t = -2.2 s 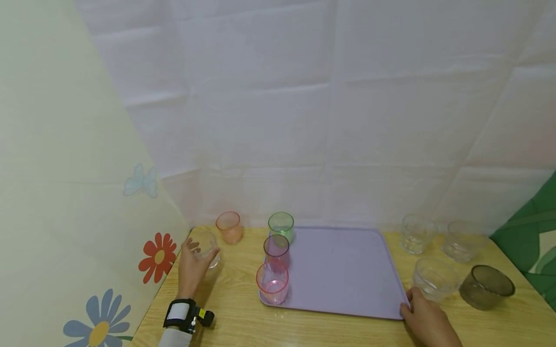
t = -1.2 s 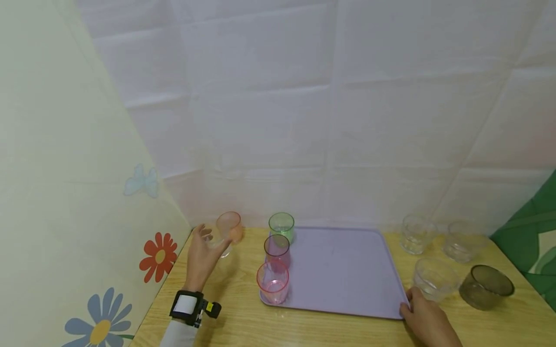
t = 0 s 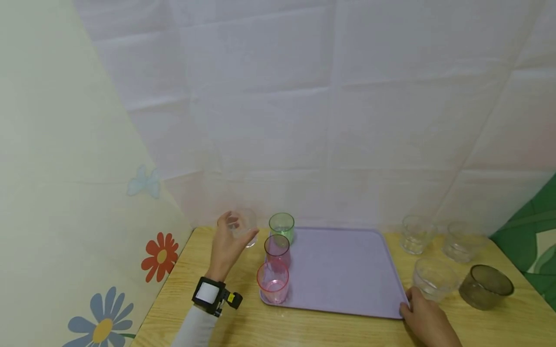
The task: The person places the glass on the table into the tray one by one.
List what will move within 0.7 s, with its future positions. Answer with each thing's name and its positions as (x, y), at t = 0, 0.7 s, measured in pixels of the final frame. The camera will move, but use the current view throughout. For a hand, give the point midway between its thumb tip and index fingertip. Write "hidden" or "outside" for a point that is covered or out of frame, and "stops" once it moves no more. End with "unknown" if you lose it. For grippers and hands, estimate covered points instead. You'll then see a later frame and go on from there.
clear glass: (242, 227) (257, 221)
left hand: (255, 221) (268, 215)

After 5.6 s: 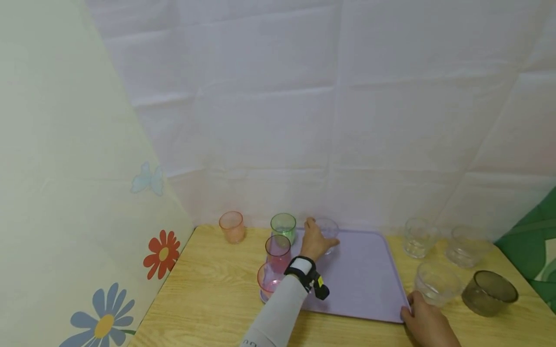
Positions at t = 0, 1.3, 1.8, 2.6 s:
left hand: (338, 230) (337, 220) (321, 213) (283, 210)

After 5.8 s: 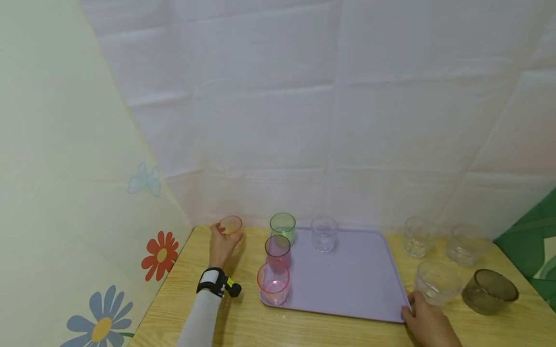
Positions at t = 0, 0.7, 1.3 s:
pink glass: (231, 230) (234, 221) (245, 212)
left hand: (241, 228) (243, 218) (256, 209)

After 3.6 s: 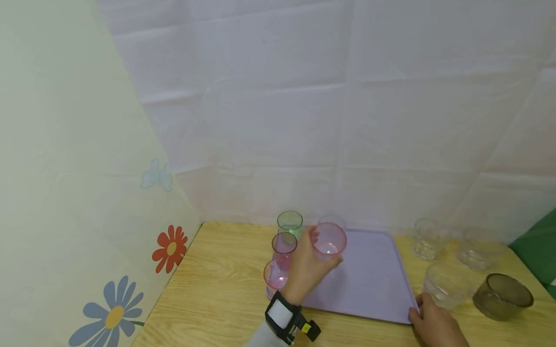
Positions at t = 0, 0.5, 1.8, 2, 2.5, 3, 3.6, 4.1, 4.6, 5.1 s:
pink glass: (328, 243) (331, 248) (332, 256) stops
left hand: (340, 243) (343, 248) (344, 256) (344, 256) (343, 252) (342, 241) (306, 226) (273, 237) (275, 262) (280, 271)

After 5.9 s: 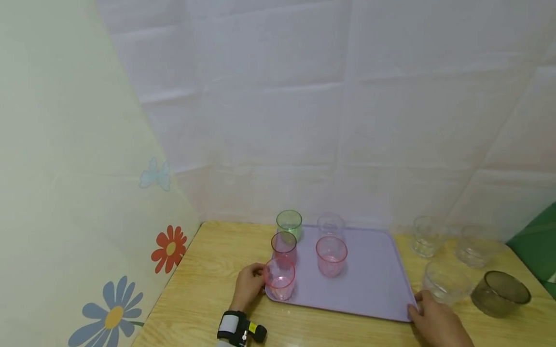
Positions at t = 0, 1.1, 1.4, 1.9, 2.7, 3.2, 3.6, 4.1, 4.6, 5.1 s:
clear glass: (446, 282) (446, 282) (444, 285) (448, 275) (447, 275) (437, 271) (420, 272) (401, 275) (384, 276) (364, 279)
right hand: (427, 307) (460, 277) (461, 277) (466, 271) (465, 270) (452, 263) (432, 263) (414, 268) (396, 269) (375, 275)

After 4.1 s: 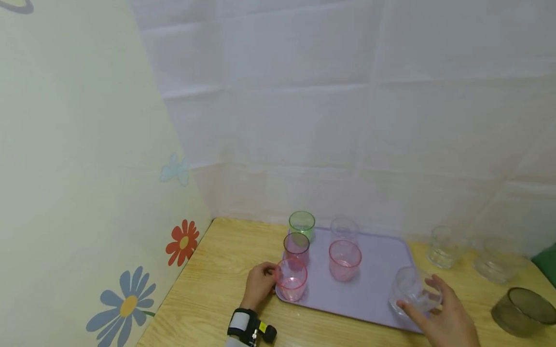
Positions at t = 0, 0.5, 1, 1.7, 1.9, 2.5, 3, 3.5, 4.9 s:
clear glass: (414, 293) (396, 292) (375, 293) (356, 292) (353, 291) stops
right hand: (429, 288) (410, 287) (389, 291) (368, 289) (365, 288) (362, 289) (362, 288) (363, 289) (451, 280)

